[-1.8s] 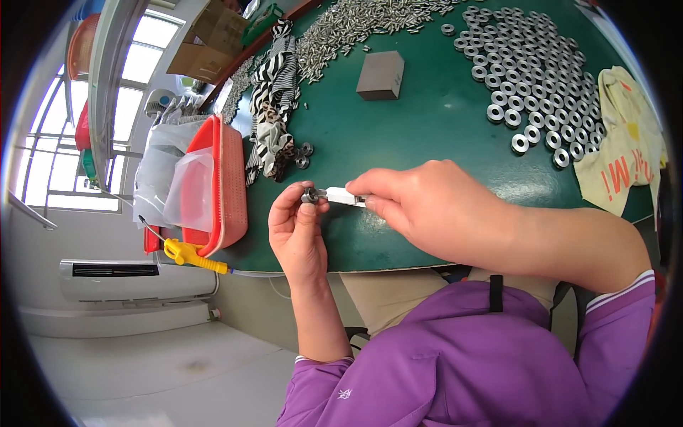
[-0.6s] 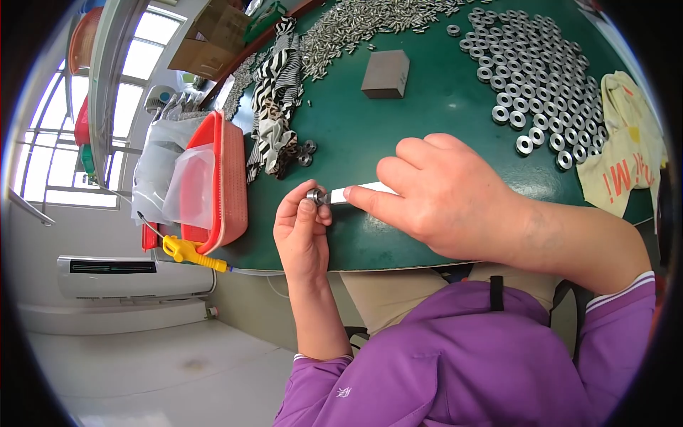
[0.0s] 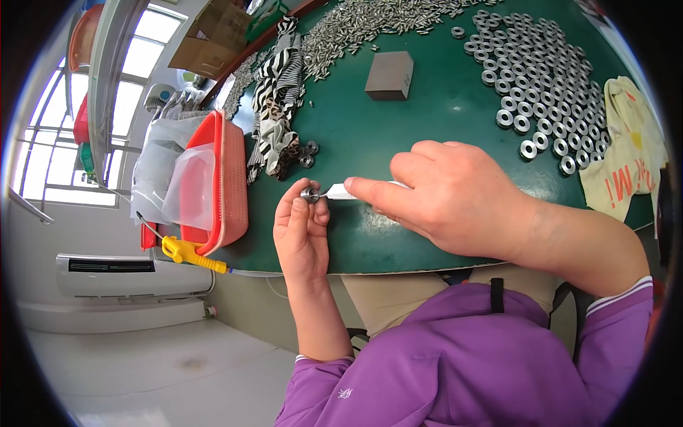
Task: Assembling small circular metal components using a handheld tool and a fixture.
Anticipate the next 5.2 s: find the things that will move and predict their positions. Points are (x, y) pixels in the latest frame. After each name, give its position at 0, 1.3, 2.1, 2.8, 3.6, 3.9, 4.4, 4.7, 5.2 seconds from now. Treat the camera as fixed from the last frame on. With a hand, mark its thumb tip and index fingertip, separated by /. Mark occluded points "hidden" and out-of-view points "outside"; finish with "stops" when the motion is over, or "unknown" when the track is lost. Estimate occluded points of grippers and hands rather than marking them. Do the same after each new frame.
left hand: (295, 198)/(303, 180) (314, 200)/(312, 179) (315, 201)/(312, 180) (313, 202)/(308, 180) (305, 201)/(300, 179) (306, 203)/(304, 183) (309, 203)/(308, 183) (310, 202)/(310, 183) (302, 199)/(310, 183)
right hand: (406, 203)/(374, 184) (392, 204)/(388, 200) (399, 214)/(394, 204) (389, 213)/(383, 202) (390, 207)/(367, 186) (394, 208)/(370, 190) (396, 208)/(371, 191) (399, 207)/(370, 189) (394, 210)/(373, 194)

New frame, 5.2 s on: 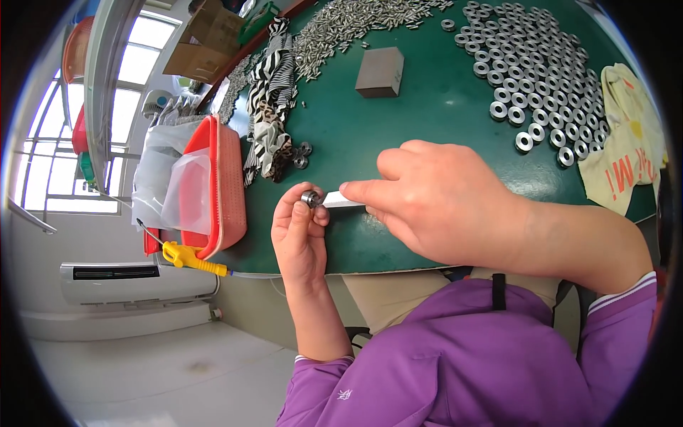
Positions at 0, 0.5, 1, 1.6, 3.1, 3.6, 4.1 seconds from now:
small metal ring: (311, 199) (307, 199) (306, 196) (311, 198) (305, 201) (307, 197) (299, 192)
white utility knife: (343, 200) (358, 190) (337, 193) (352, 198) (352, 204) (349, 199) (360, 113)
left hand: (297, 200)/(304, 184) (292, 201)/(303, 184) (295, 201)/(299, 181) (304, 205)/(299, 181) (302, 207)/(288, 181) stops
right hand: (387, 208)/(365, 193) (388, 208)/(354, 190) (397, 203)/(369, 184) (380, 205)/(364, 193) (378, 205)/(360, 199) (378, 206)/(360, 192) (394, 127)/(367, 98)

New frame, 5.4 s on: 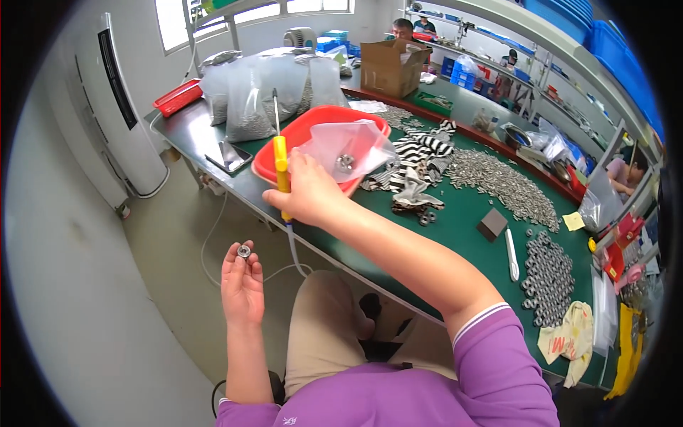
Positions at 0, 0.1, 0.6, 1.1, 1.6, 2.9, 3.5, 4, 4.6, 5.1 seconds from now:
small metal ring: (244, 252) (237, 257) (186, 277) (179, 278) (191, 274) (210, 268) (216, 268) (211, 271) (210, 274) (220, 267)
yellow air blow gun: (282, 171) (283, 170) (216, 237) (261, 317) (276, 310) (291, 312) (292, 309) (295, 311) (292, 313) (288, 127)
left hand: (239, 259)/(237, 246) (229, 264)/(228, 250) (176, 282)/(181, 270) (170, 280)/(176, 269) (183, 274)/(189, 264) (202, 270)/(204, 260) (205, 270)/(212, 260) (203, 272)/(211, 268) (200, 274)/(203, 265) (212, 270)/(213, 260)
right hand: (271, 194)/(300, 152) (270, 186)/(297, 157) (234, 263)/(229, 242) (276, 327)/(281, 316) (287, 318)/(295, 311) (299, 321)/(310, 313) (299, 318)/(310, 312) (301, 321)/(313, 314) (300, 322)/(310, 314) (260, 141)/(273, 143)

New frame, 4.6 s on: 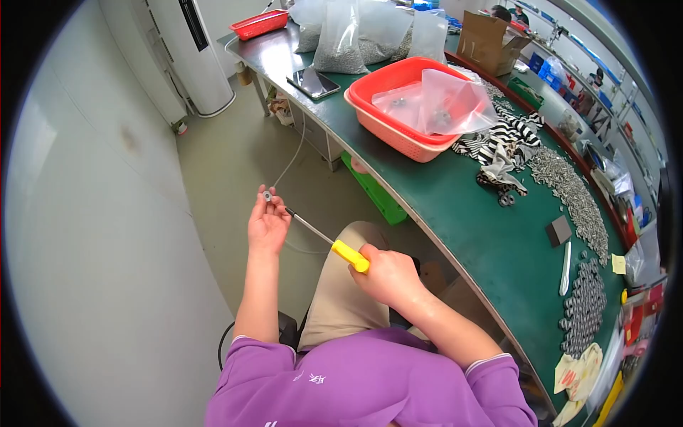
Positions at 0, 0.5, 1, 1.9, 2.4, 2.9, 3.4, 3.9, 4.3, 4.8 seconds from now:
small metal ring: (268, 196) (282, 191) (279, 194) hidden hidden hidden hidden hidden hidden hidden
yellow air blow gun: (351, 256) (409, 60) (358, 93) (374, 92) stops
leopard-print rag: (501, 178) (501, 178) (501, 178) (493, 172) (496, 169) (473, 154) (451, 147) (491, 208) (480, 217) (483, 231)
left hand: (258, 194)/(263, 186) (273, 193)/(276, 183) (271, 193)/(275, 185) (492, 156)/(497, 147) (483, 175)/(487, 169) (454, 162)/(469, 156) (449, 149)/(447, 142) (472, 197)/(477, 195) (483, 220)/(484, 189) (491, 218)/(490, 208)
right hand: (354, 268)/(366, 263) (376, 64)/(384, 74) (342, 113)/(368, 103) (472, 319)/(465, 306) (461, 316)/(459, 309) (453, 309)/(452, 302) (453, 310)/(451, 304) (494, 255)/(514, 223) (488, 243)/(493, 223) (486, 245)/(497, 233)

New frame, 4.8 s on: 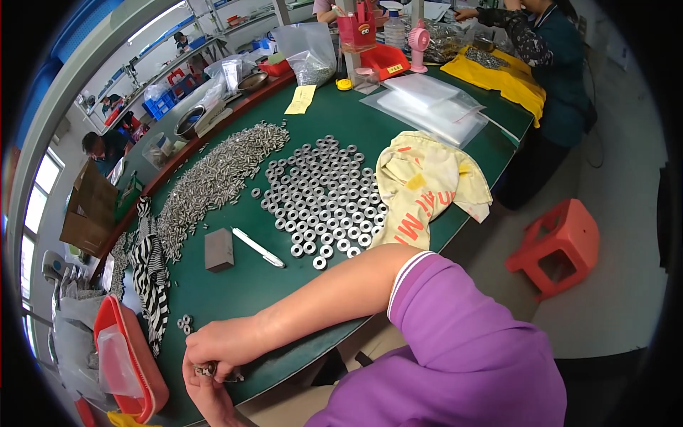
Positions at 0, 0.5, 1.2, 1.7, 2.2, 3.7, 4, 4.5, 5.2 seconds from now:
leopard-print rag: (211, 371) (198, 378) (200, 371) (202, 384) (200, 386) (161, 278) (186, 301) (176, 319) (188, 340)
small metal ring: hidden hidden hidden hidden hidden (188, 331) (188, 331) (189, 327) (166, 321)
left hand: (197, 368)/(195, 346) (196, 375)/(190, 355) (205, 371)/(189, 352) (197, 379)/(196, 360) (197, 378)/(191, 358) (126, 357)/(123, 351) (120, 356)/(116, 351) (198, 328)/(185, 331) (171, 323)/(159, 310)
right hand: (220, 378)/(210, 363) (212, 375)/(196, 375) (198, 368)/(193, 359) (211, 378)/(203, 378) (213, 378)/(207, 375) (186, 279)/(163, 246) (210, 298)/(184, 277) (205, 307)/(183, 308) (221, 359)/(206, 354)

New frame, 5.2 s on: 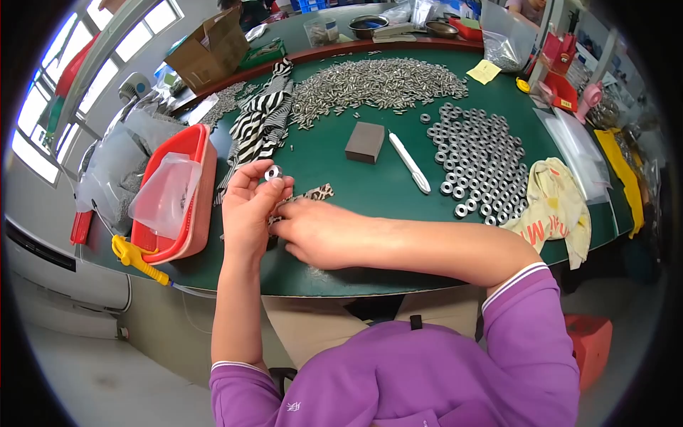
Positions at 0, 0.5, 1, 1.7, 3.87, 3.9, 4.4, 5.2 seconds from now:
leopard-print rag: (299, 203) (256, 203) stops
small metal ring: (272, 173) (321, 158) hidden hidden (308, 164) (309, 166) (310, 171) (300, 161)
gray sanding block: (365, 142) (363, 142) (317, 146) (318, 148) (333, 127) (343, 123) (325, 136) (328, 134)
left hand: (277, 179)/(267, 160) (314, 162)/(320, 147) (293, 160)/(298, 150) (300, 164)/(305, 152) (299, 168)/(304, 156) (298, 168)/(304, 156) (297, 169)/(300, 158) (293, 165)/(295, 153)
right hand: (299, 242)/(284, 230) (370, 161)/(367, 128) (332, 179)/(323, 125) (329, 189)/(317, 136) (339, 179)/(325, 131) (346, 164)/(337, 117) (334, 177)/(325, 131) (345, 168)/(337, 121)

